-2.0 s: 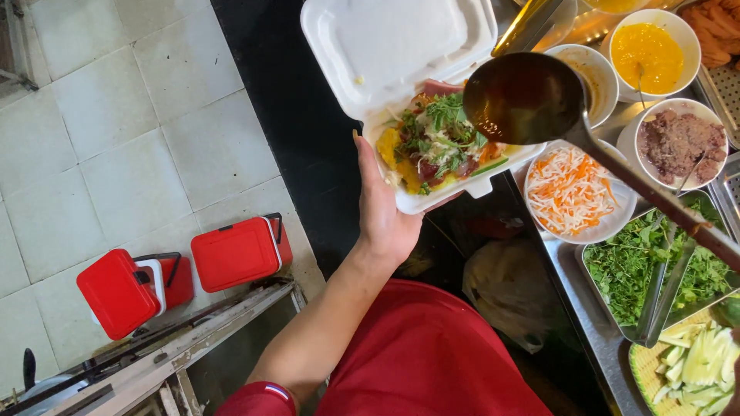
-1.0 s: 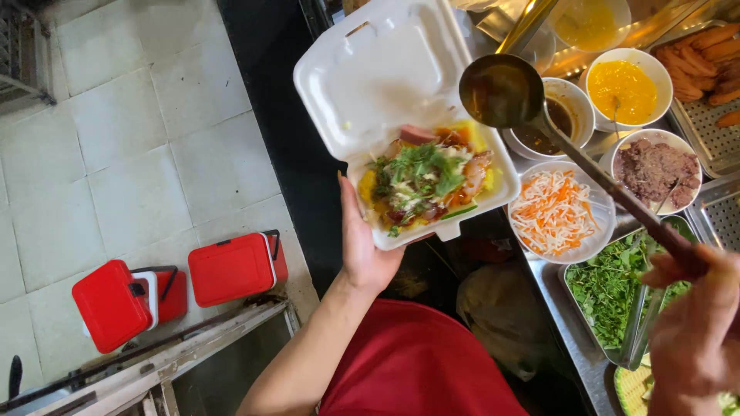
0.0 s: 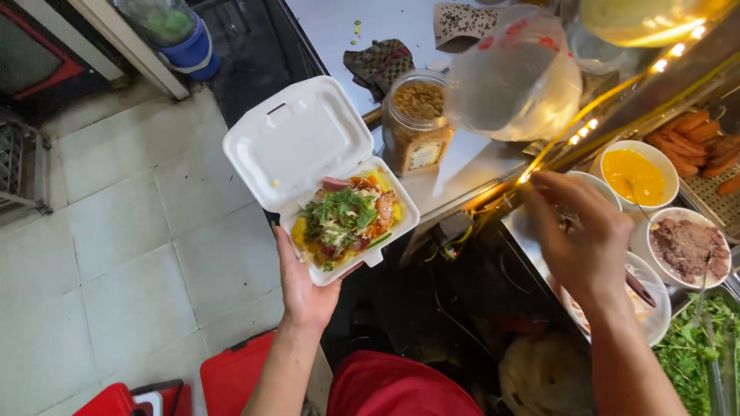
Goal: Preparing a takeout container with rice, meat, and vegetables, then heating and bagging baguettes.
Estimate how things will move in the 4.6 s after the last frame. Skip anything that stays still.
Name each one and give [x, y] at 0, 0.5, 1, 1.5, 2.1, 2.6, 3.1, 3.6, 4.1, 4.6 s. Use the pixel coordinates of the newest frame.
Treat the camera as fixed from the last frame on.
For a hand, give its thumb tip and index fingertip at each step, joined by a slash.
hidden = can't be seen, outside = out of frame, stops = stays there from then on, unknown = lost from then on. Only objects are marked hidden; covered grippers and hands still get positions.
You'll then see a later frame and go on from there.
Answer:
white foam takeout container: [324, 179] [296, 134] [318, 108] [316, 103] [317, 115] [329, 114] [339, 149] [525, 402] outside outside
left hand: [275, 231]/[310, 204] [242, 166]/[282, 155] [265, 135]/[304, 129] [268, 129]/[305, 121] [261, 144]/[301, 138] [271, 142]/[310, 137] [268, 164]/[313, 166] [463, 309]/[503, 348] outside outside
right hand: [527, 196]/[533, 175] [407, 109]/[398, 106] [413, 104]/[401, 101] [316, 104]/[299, 93] [421, 110]/[416, 105] [341, 114]/[338, 103] [422, 84]/[425, 85] [592, 371]/[553, 341] outside outside

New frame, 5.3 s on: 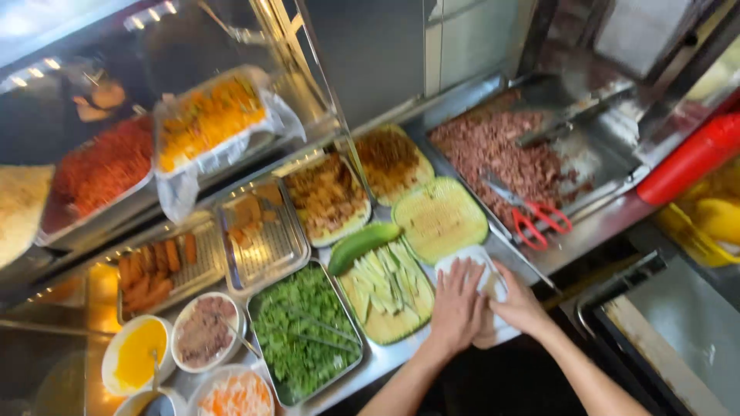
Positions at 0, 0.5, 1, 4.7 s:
white foam takeout container: [476, 296] [478, 299] [485, 282] [488, 295]
metal tongs: [318, 329] [318, 329] [318, 329] [483, 265]
left hand: [481, 296]/[477, 267] [500, 296]/[494, 268] [510, 311]/[498, 271] outside
right hand: [484, 298]/[494, 260] [506, 304]/[511, 298] [521, 281]/[530, 275] [517, 282]/[488, 285]

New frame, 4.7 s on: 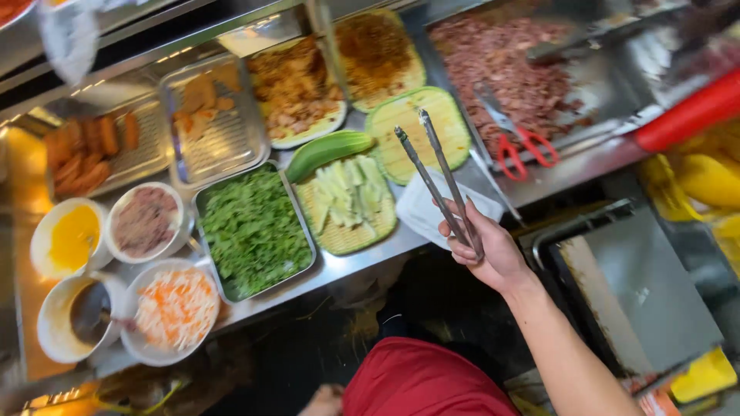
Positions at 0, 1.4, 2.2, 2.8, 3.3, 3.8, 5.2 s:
metal tongs: [442, 185] [587, 326] [615, 329] outside [641, 299] [513, 134] hidden
sandwich press lid: [636, 295] outside outside [650, 303] [567, 301] stops
toasted flattened baguette: hidden [651, 301] [666, 314] hidden hidden hidden hidden
plastic bag of baguettes: hidden hidden hidden hidden hidden [370, 290] [339, 305]
left hand: [340, 369]/[343, 372] [698, 249]/[701, 240] [701, 254]/[701, 241] [561, 280]/[560, 276] [535, 293]/[534, 289] [404, 338]/[401, 330] [362, 291]/[371, 300]
right hand: [471, 206]/[440, 206] [578, 336]/[569, 332] [596, 348]/[611, 351] outside [606, 317]/[620, 316] [525, 168]/[533, 156] [425, 369]/[425, 365]

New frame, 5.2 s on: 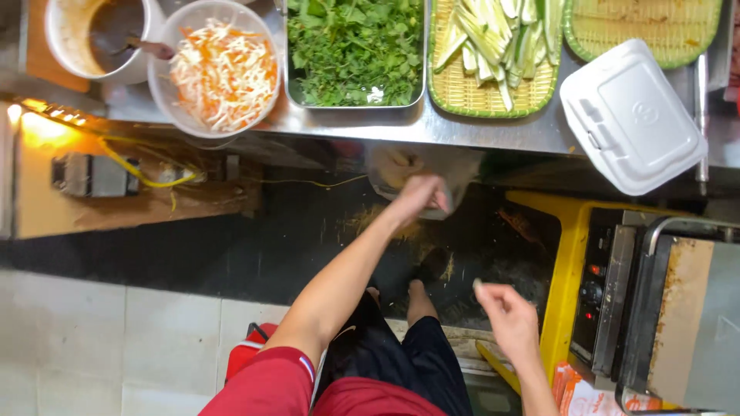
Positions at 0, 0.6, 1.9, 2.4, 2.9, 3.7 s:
empty clear plastic bag: [445, 179] [510, 214] hidden hidden hidden hidden
plastic bag of baguettes: [410, 179] [405, 171] [450, 169] [426, 165] [441, 166] [456, 274]
left hand: [437, 179]/[443, 193] [399, 189]/[387, 189] [447, 176]/[449, 161] [490, 155]/[487, 148] [439, 174]/[430, 158] [439, 259]/[447, 205]
right hand: [481, 291]/[480, 287] [517, 232]/[518, 222] [470, 228]/[481, 209] [474, 273]/[474, 266] [460, 270]/[460, 270] [432, 257]/[430, 234]

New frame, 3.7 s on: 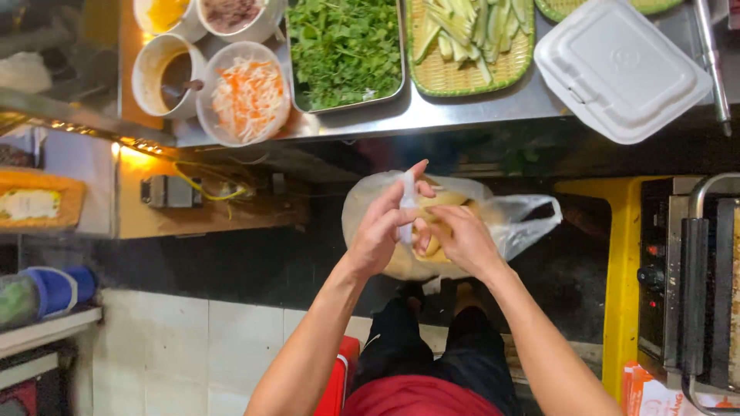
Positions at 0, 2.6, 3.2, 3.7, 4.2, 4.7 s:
plastic bag of baguettes: [434, 228] [31, 346] outside outside outside outside
bunch of baguettes: hidden hidden hidden [204, 325] [231, 309] [248, 266]
left hand: [410, 211]/[421, 168] outside/[5, 298] outside outside outside outside
right hand: [436, 231]/[431, 208] [154, 182]/[166, 162] [248, 291]/[198, 271] [228, 312]/[220, 282] [244, 318]/[223, 254] [267, 262]/[247, 215]

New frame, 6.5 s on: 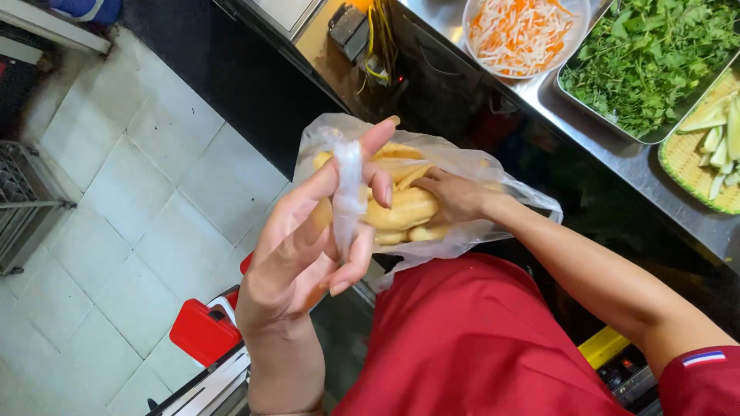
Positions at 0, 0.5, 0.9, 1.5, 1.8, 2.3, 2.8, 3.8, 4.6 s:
plastic bag of baguettes: [405, 196] [440, 231] [463, 201] [467, 174] [465, 173] [492, 175] [500, 204] [542, 206] [511, 153]
pair of baguettes: hidden [405, 245] [661, 178] outside outside outside outside stops
bunch of three baguettes: hidden hidden hidden hidden hidden hidden [405, 205] [466, 175] outside
left hand: [315, 216]/[376, 132] [328, 224]/[404, 148] [355, 174]/[414, 143] [398, 138]/[417, 107] [415, 141]/[414, 106] [405, 166]/[447, 105] [397, 212]/[441, 134] [413, 161]/[457, 110] [384, 87]/[454, 75]
right hand: [428, 228]/[407, 185] [366, 244]/[356, 206] [628, 227]/[620, 192] outside outside [399, 208]/[396, 177] [400, 232]/[389, 193] [508, 216]/[498, 181] outside

